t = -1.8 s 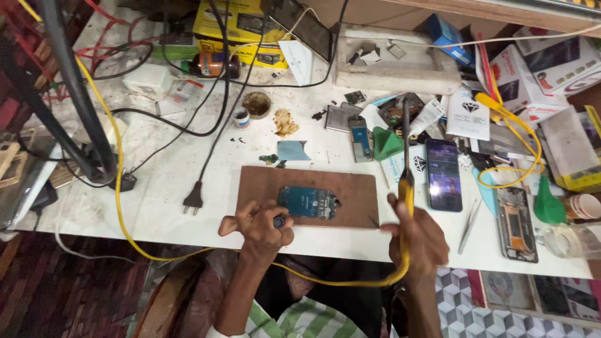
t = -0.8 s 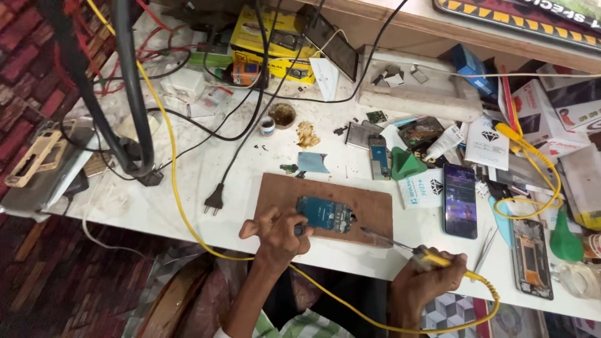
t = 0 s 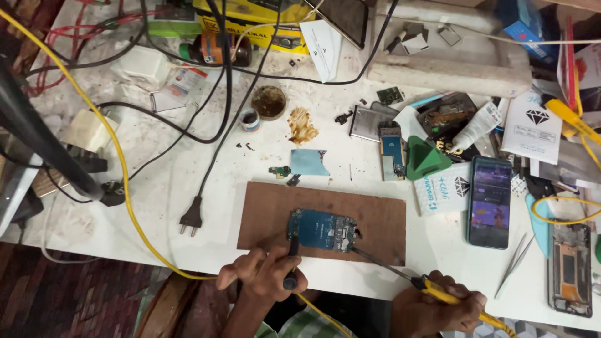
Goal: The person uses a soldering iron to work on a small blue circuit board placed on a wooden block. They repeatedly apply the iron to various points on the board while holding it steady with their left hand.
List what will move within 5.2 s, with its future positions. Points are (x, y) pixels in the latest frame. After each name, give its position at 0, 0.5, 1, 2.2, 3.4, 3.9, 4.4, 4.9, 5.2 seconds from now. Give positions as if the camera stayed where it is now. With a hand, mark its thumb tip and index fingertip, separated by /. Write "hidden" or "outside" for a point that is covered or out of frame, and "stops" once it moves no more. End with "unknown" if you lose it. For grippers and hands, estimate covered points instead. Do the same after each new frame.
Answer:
yellow soldering iron: (435, 289) (430, 297) (428, 298) (466, 262) (425, 278) (415, 278) (437, 274) (441, 288) (438, 284)
small black screwdriver: (292, 270) (290, 267) (287, 265) (289, 255) (292, 260) (291, 262) (294, 262) (293, 264) (295, 269)
left hand: (291, 267)/(291, 260) (298, 262)/(292, 258) (296, 259)/(291, 253) (294, 252)/(291, 253) (299, 254)/(294, 252) (301, 252)/(293, 253) (301, 255)/(294, 255) (299, 256)/(295, 252) (303, 263)/(294, 253)
right hand: (483, 301)/(451, 296) (481, 308)/(454, 302) (477, 316)/(444, 302) (519, 289)/(481, 271) (475, 290)/(446, 284) (466, 293)/(441, 287) (495, 286)/(462, 280) (500, 302)/(468, 295) (498, 294)/(468, 292)

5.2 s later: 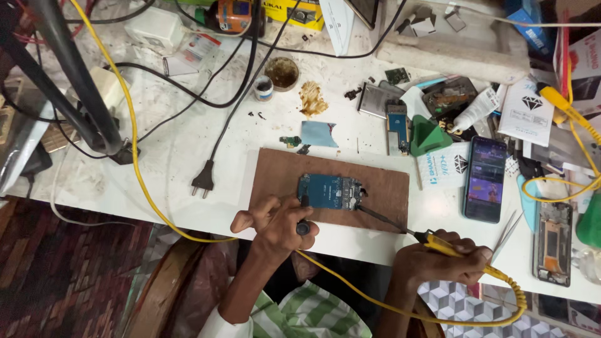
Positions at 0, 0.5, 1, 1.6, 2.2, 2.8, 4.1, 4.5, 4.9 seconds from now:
right hand: (492, 251)/(464, 251) (483, 257)/(473, 242) (493, 260)/(462, 252) (488, 259)/(465, 253) (493, 256)/(466, 254) (488, 258)/(467, 256) (490, 253)/(466, 251) (488, 256)/(465, 254) (494, 256)/(470, 253)

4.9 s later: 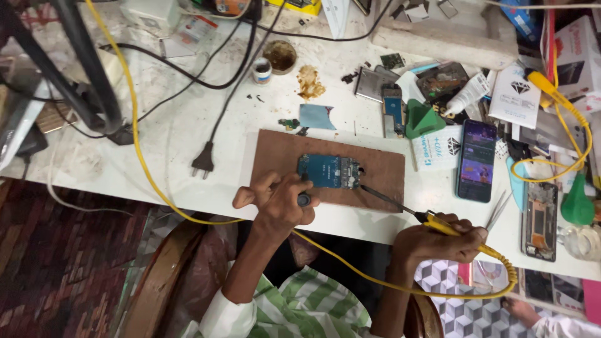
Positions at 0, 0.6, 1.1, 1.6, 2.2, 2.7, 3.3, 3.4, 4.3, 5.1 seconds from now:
yellow soldering iron: (437, 223) (432, 223) (432, 223) (425, 225) (421, 244) (411, 240) (406, 246) (405, 245) (396, 242) (392, 242)
right hand: (487, 232)/(464, 231) (484, 234)/(459, 231) (485, 237)/(452, 231) (477, 242)/(449, 241) (452, 270)/(440, 260) (452, 262)/(433, 260) (443, 274)/(428, 258) (440, 272)/(432, 249) (404, 256)/(403, 251) (407, 265)/(413, 254)

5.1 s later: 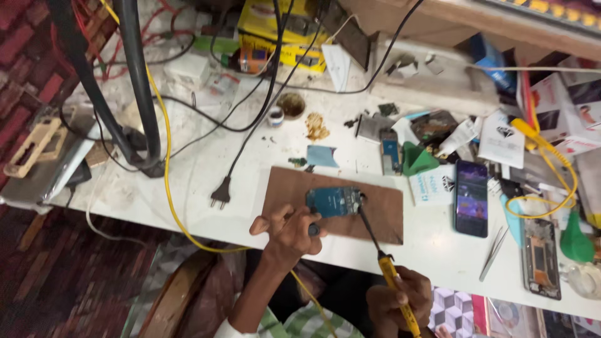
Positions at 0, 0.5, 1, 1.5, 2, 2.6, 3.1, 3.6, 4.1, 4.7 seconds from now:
yellow soldering iron: (389, 270) (386, 268) (380, 279) (391, 262) (443, 255) (429, 182) (396, 150) (370, 159) (365, 167) (376, 161)
small black screwdriver: (314, 226) (315, 227) (315, 235) (316, 234) (310, 233) (272, 209) (264, 197) (277, 212) stops
blue circuit board: (334, 201) (335, 205) (337, 217) (336, 217) (337, 214) (341, 220) stops
left hand: (318, 221)/(313, 216) (318, 224)/(311, 221) (324, 231)/(315, 226) (323, 226)/(314, 225) (318, 228)/(310, 224) (270, 211)/(275, 208) (260, 194)/(267, 192) (278, 211)/(280, 206) stops
right hand: (404, 291)/(410, 283) (409, 283)/(396, 273) (398, 283)/(391, 280) (417, 264)/(404, 267) (484, 274)/(460, 260) (446, 195)/(434, 184) (410, 158)/(402, 148) (382, 165)/(378, 155) (381, 170)/(372, 164) (392, 164)/(383, 162)

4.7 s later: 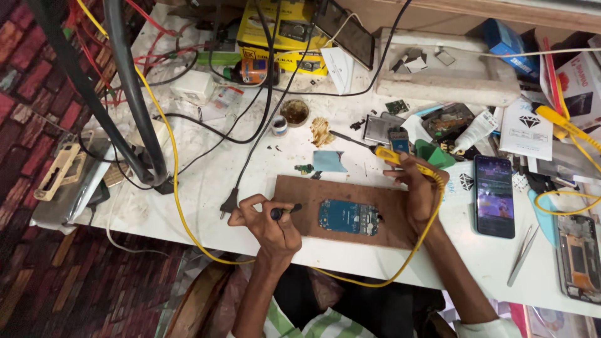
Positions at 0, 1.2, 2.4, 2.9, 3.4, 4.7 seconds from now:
yellow soldering iron: (387, 155) (387, 155) (371, 158) (385, 155) (472, 249) (465, 269)
small black screwdriver: (284, 212) (283, 210) (289, 217) (288, 222) (306, 232) (309, 241)
left hand: (282, 210)/(288, 207) (283, 209)/(287, 208) (287, 217)/(291, 217) (290, 224)/(293, 219) (313, 230)/(310, 223) (316, 241)/(312, 233)
right hand: (404, 157)/(395, 155) (407, 159)/(397, 156) (386, 162)/(381, 155) (406, 160)/(395, 154) (504, 277)/(479, 252) (510, 275)/(489, 269)

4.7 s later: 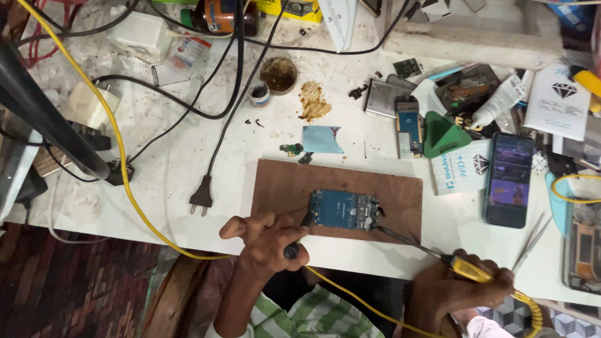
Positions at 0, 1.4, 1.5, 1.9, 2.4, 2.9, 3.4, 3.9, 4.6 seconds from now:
left hand: (305, 240)/(300, 232) (313, 246)/(300, 236) (313, 243)/(299, 234) (316, 250)/(299, 236) (313, 238)/(299, 230) stops
right hand: (514, 281)/(490, 270) (509, 280)/(483, 275) (507, 281)/(482, 275) (506, 282)/(481, 275) (503, 283)/(478, 274) stops

